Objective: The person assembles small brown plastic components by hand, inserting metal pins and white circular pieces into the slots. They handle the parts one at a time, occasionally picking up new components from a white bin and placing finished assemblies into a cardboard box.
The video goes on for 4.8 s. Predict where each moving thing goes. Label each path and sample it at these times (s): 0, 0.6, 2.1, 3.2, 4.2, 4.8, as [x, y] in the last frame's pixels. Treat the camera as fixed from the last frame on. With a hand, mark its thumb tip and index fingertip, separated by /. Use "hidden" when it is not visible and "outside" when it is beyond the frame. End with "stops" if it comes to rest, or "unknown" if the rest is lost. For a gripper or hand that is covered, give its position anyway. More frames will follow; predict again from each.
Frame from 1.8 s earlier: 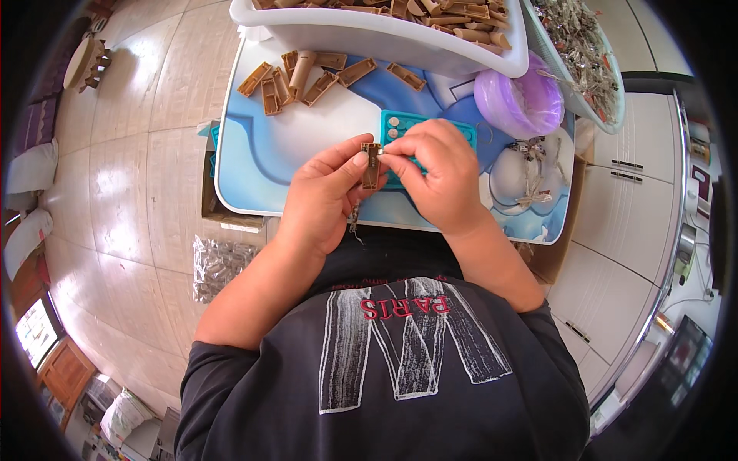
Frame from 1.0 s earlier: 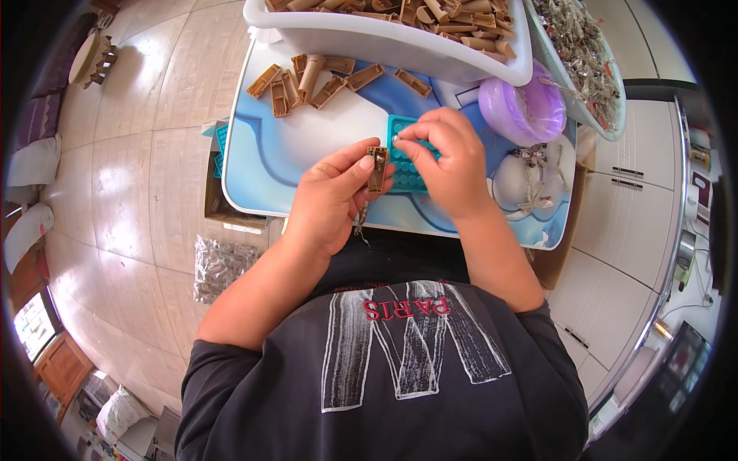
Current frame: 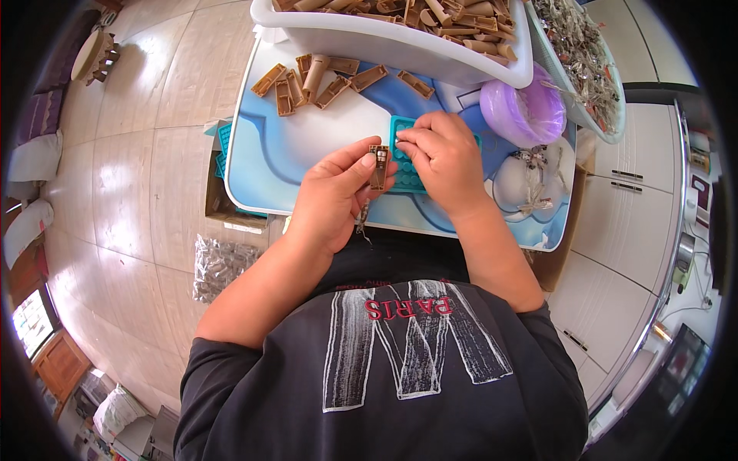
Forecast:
brown plastic battery housing with wire lights: [378, 168] [378, 170] [427, 199] [441, 213] [449, 219] [461, 212]
rounded brown plastic cover: hidden hidden [490, 204] [459, 220] [457, 217] [464, 209]
small button battery: [400, 139] [382, 158] hidden hidden hidden hidden
left hand: [369, 153]/[379, 142] [371, 155]/[380, 143] [431, 181]/[431, 176] [437, 191]/[457, 188] [452, 228]/[452, 178] [457, 221]/[454, 203]
right hand: [405, 146]/[410, 138] [392, 158]/[399, 152] [493, 200]/[498, 181] [443, 244]/[486, 183] [457, 232]/[467, 200] [476, 217]/[471, 199]

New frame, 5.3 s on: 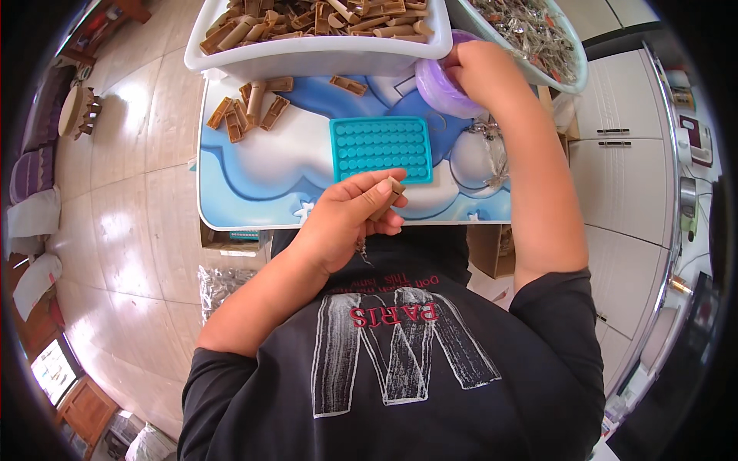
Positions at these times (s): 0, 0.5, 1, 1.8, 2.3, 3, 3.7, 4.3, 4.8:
brown plastic battery housing with wire lights: [382, 199] [376, 199] [383, 200] [381, 197] [391, 198] [394, 201] [389, 201] [391, 208] [416, 213]
rounded brown plastic cover: [386, 196] [380, 197] [385, 199] [384, 197] [393, 197] [396, 200] [392, 200] [393, 206] [417, 211]
small translucent plastic tab: hidden [462, 67] [480, 74] [419, 166] [405, 190] [407, 194] [401, 196] [403, 201] hidden
left hand: [386, 181]/[400, 175] [372, 174]/[396, 173] [379, 178]/[402, 178] [373, 174]/[396, 175] [385, 173]/[407, 186] [391, 176]/[408, 199] [386, 179]/[407, 186] [392, 181]/[398, 199] [414, 208]/[422, 211]
right hand: [456, 66]/[448, 61] [464, 68]/[460, 60] [482, 66]/[480, 63] [431, 159]/[431, 154] [411, 192]/[418, 186] [415, 194]/[420, 190] [409, 198]/[413, 189] [411, 203]/[417, 200] [431, 205]/[422, 198]

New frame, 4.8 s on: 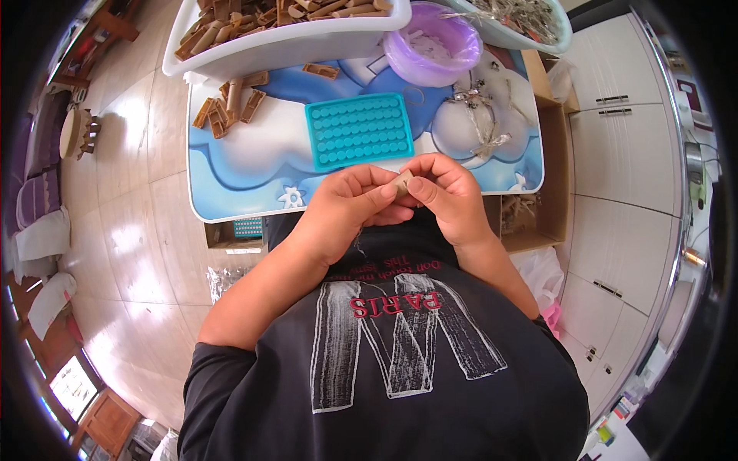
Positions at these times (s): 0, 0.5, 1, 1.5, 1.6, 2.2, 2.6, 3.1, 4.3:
brown plastic battery housing with wire lights: [398, 187] [556, 213] hidden hidden hidden hidden hidden hidden hidden
rounded brown plastic cover: [399, 184] [556, 211] hidden hidden hidden hidden hidden hidden hidden
left hand: [393, 181]/[405, 184] [316, 196]/[339, 215] [296, 193]/[321, 198] [243, 219]/[249, 217] [235, 226]/[239, 223] [246, 230]/[240, 226] [249, 230]/[245, 225] [248, 230]/[247, 228] [251, 226]/[246, 222]
right hand: [411, 177]/[404, 171] [574, 206]/[566, 199] [535, 177]/[539, 168] [270, 210]/[270, 205] [256, 214]/[255, 208] [259, 216]/[251, 207] [268, 223]/[254, 212] stops

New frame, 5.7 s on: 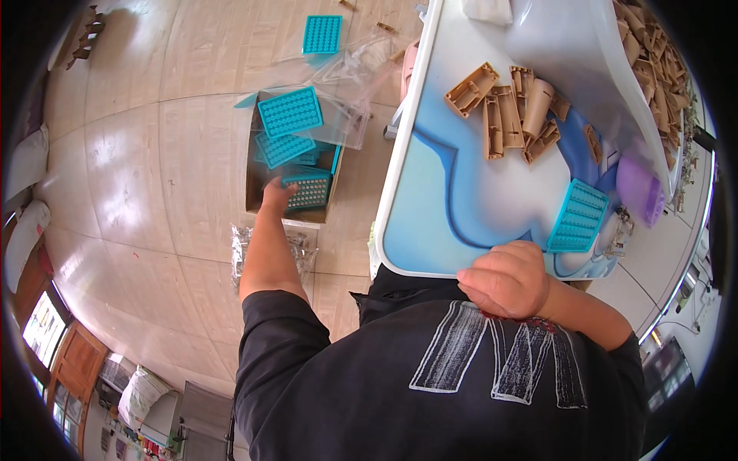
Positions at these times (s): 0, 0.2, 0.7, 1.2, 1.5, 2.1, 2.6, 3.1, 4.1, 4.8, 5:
teal plastic battery tray: [579, 217] [579, 217] [579, 217] [579, 217] [579, 217] [579, 217] [579, 217] [579, 217] [608, 218] [543, 287] [545, 290]
teal plastic battery tray: [304, 191] [304, 187] [300, 182] [293, 191] [276, 204] [359, 336] [572, 344] [569, 337] [542, 335] [554, 330] [548, 312]
left hand: [295, 186]/[291, 180] [293, 182]/[288, 176] [287, 177]/[285, 171] [275, 182]/[277, 178] [245, 194]/[253, 186] [238, 263]/[254, 235] [458, 259]/[445, 234] [495, 263]/[481, 232] [461, 256]/[496, 233] [531, 268]/[543, 249] [536, 275]/[538, 247]
right hand: [464, 281]/[467, 275] [465, 282]/[466, 274] [465, 280]/[467, 275] [460, 276]/[467, 272] [458, 274]/[466, 271] [456, 339]/[449, 278] [507, 309]/[506, 264] [533, 297]/[528, 250] [614, 245]/[619, 245] [588, 254]/[588, 245] [590, 254]/[592, 250]

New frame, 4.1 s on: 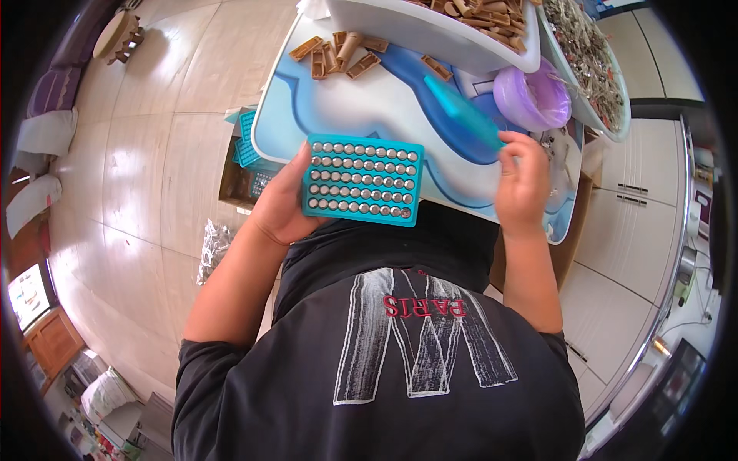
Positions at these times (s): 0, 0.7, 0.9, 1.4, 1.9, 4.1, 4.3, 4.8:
teal plastic battery tray: [465, 113] [400, 179] [402, 182] [421, 180] [434, 173] [439, 131] stops
teal plastic battery tray: [363, 180] [396, 187] [399, 187] [417, 187] [426, 188] [439, 124] [437, 124] [457, 109]
left hand: [301, 139]/[352, 145] [357, 140]/[394, 149] [377, 158]/[394, 153] [389, 149]/[409, 150] [408, 131]/[410, 120] [410, 114]/[379, 117] [408, 110]/[380, 113] [422, 75]/[405, 82]
right hand: [500, 150]/[506, 147] [444, 142]/[447, 139] [451, 146]/[450, 140] [460, 194]/[456, 190] [467, 186]/[466, 172] [458, 134]/[479, 131] [467, 133]/[487, 136] [503, 123]/[501, 133]

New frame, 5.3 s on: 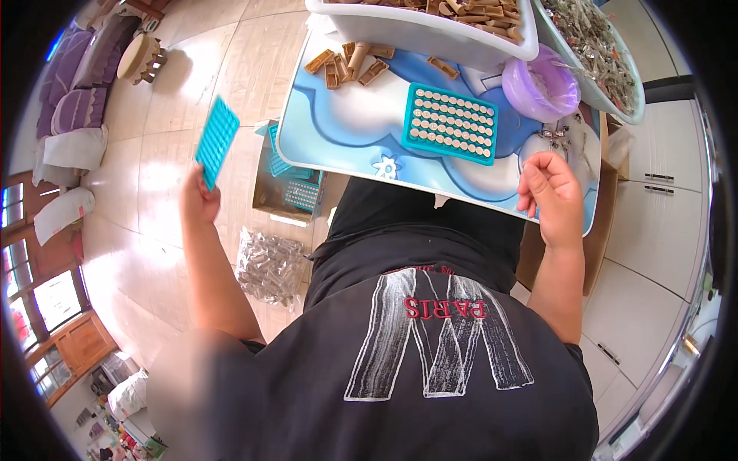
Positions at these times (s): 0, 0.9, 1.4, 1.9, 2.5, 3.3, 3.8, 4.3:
left hand: [201, 166]/[198, 176] [300, 250]/[298, 249] [392, 122]/[389, 120] [349, 107]/[345, 107] [315, 109]/[311, 110] [300, 156]/[297, 158] [277, 215]/[275, 216] [289, 199]/[287, 200]
right hand: [529, 164]/[525, 166] [458, 365]/[459, 363] [455, 372]/[459, 364] [458, 366]/[462, 352] [447, 355]/[452, 340] [448, 348]/[450, 338] [443, 349]/[450, 340] [443, 354]/[452, 348]

